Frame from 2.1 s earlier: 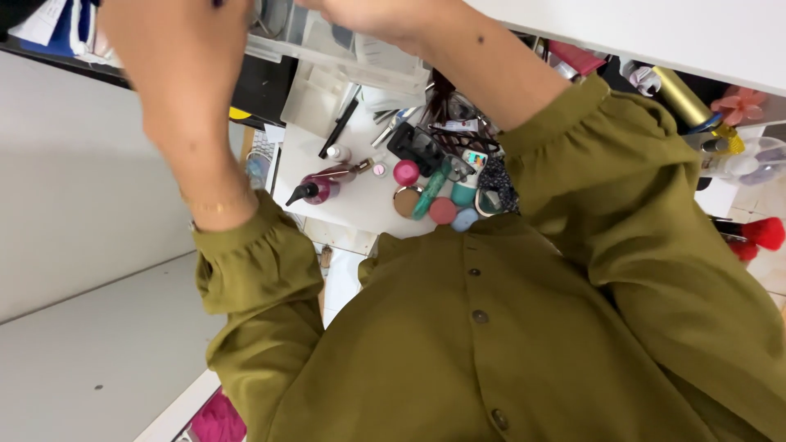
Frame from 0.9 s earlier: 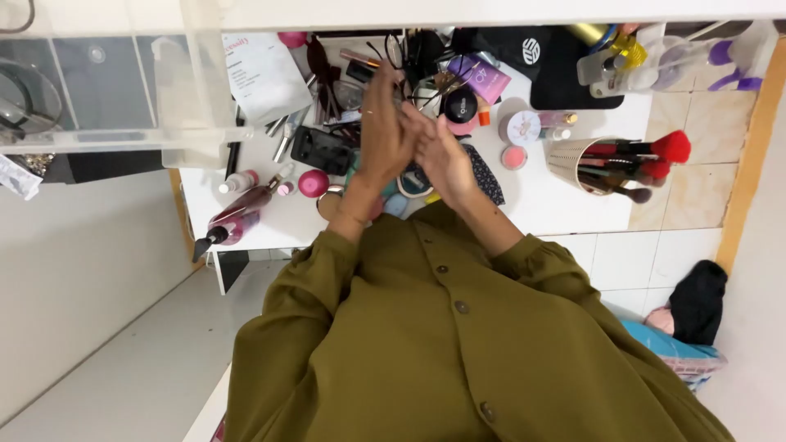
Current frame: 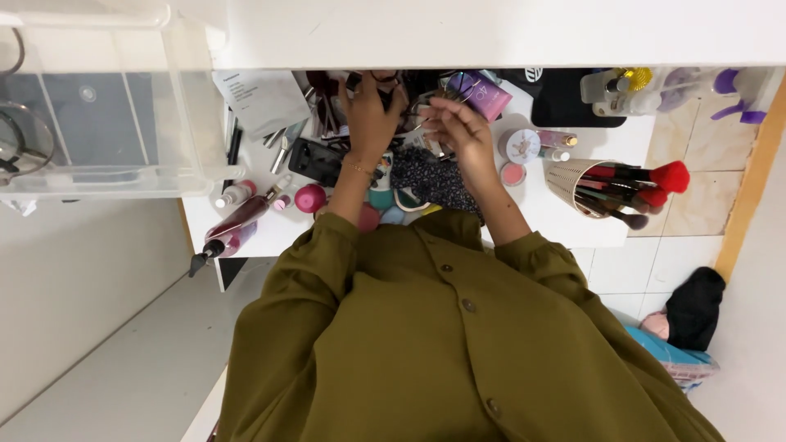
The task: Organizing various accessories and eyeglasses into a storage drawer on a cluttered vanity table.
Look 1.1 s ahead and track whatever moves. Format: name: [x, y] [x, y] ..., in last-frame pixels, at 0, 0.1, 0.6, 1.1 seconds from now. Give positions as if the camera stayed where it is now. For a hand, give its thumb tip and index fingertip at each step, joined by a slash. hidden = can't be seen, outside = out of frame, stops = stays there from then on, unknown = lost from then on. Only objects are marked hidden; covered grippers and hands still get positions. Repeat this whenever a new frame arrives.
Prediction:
round black eyeglasses: [376, 86] [375, 84] [420, 158] [335, 202]
thin wire-frame eyeglasses: [447, 98] [444, 99] [441, 107] [435, 158]
left hand: [398, 88]/[375, 73] [400, 91]/[374, 70] [431, 180]/[424, 152] [351, 203]/[329, 176]
right hand: [447, 111]/[432, 100] [445, 103]/[435, 87] [454, 132]/[444, 118] [473, 136]/[462, 124]

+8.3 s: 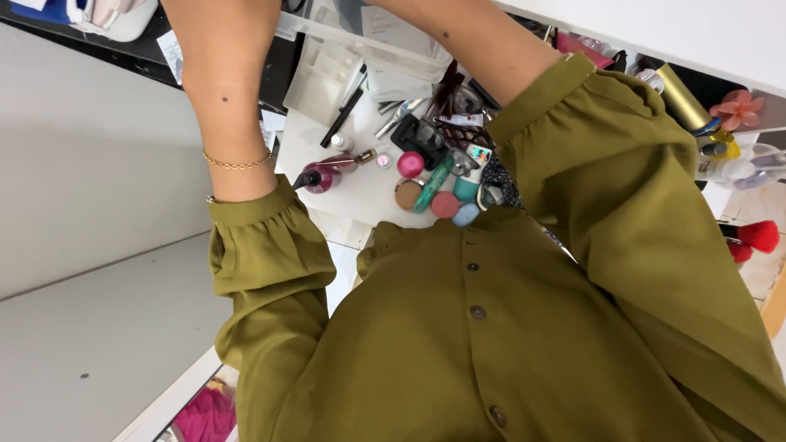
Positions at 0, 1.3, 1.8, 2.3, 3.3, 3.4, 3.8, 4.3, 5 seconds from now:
thick black eyeglasses: hidden hidden hidden hidden [490, 154] [492, 151] [513, 141] [539, 123] [590, 138]

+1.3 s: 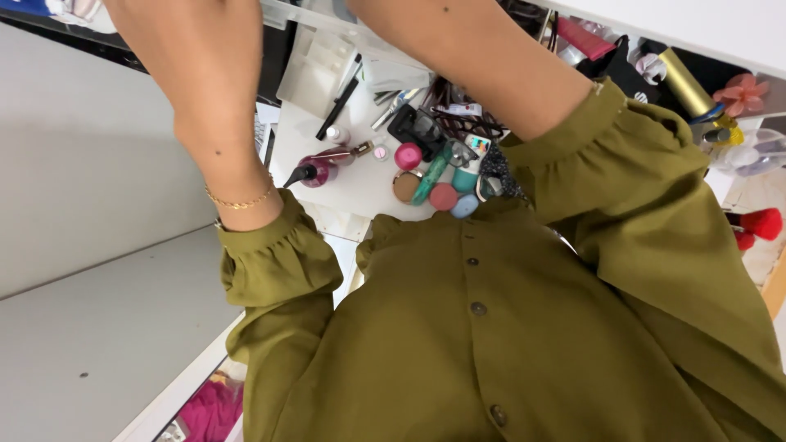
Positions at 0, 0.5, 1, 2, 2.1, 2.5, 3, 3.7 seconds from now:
thick black eyeglasses: hidden hidden hidden [484, 138] [486, 134] [507, 123] [532, 104] [581, 116]

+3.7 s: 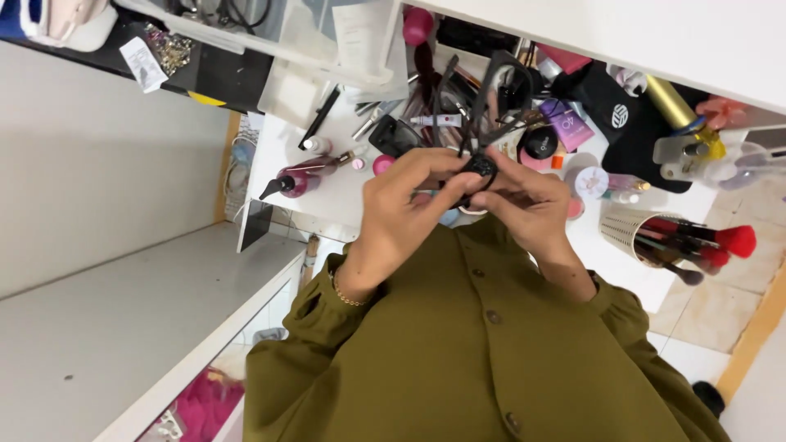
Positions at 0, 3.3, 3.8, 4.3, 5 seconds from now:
thick black eyeglasses: [491, 120] [263, 9] [242, 5] stops
right hand: [483, 194]/[492, 152] outside outside unknown

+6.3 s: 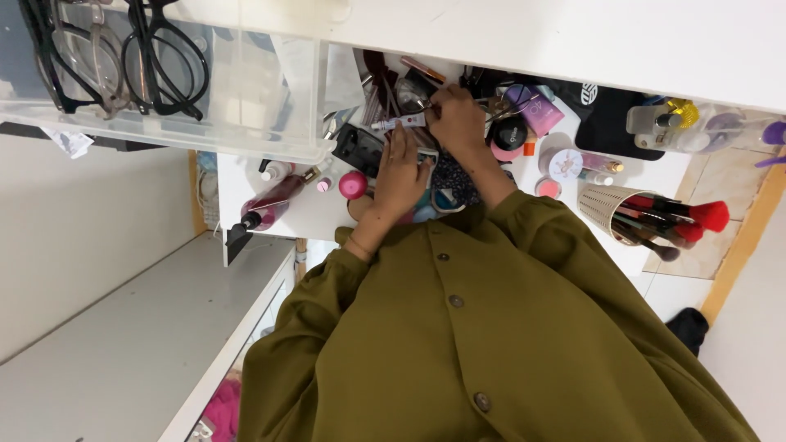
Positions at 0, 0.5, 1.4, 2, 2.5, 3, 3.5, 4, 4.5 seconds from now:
translucent brown eyeglasses: [418, 98] [415, 114] [428, 125] [280, 229] [120, 164] [160, 97] [173, 89] [172, 89] [184, 79]
left hand: [428, 160]/[408, 130] [420, 131]/[387, 96] [399, 174]/[391, 142] [294, 297]/[254, 276] [124, 191]/[96, 158] [151, 129]/[122, 107] [168, 101]/[167, 101] [156, 100]/[140, 107] [123, 103]/[104, 114]
right hand: [429, 111]/[434, 103] [437, 113]/[439, 103] [466, 107]/[472, 62] [323, 148]/[298, 96] unknown

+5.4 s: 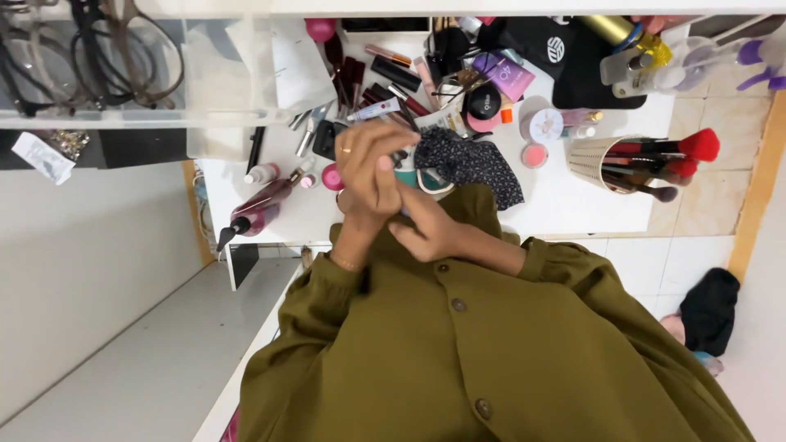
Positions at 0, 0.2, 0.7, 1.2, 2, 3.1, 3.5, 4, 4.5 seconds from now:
dark gray rectangular eyeglasses: [447, 47] [447, 47] [435, 69] [433, 74] [431, 63] [397, 86] [388, 82] [345, 104] [98, 124]
left hand: [385, 152]/[412, 137] [421, 130]/[424, 93] [465, 154]/[466, 127] [438, 134]/[437, 112] [418, 101]/[411, 83] [394, 87]/[360, 49] [395, 114]/[374, 78] [346, 159]/[329, 140] [112, 116]/[114, 126]
right hand: [394, 225]/[380, 185] [421, 164]/[410, 126] [426, 60]/[435, 47] [439, 62]/[445, 50] [434, 105]/[440, 76] [435, 118]/[432, 112] [413, 144]/[412, 94] [390, 164]/[380, 128] [248, 173]/[212, 121]

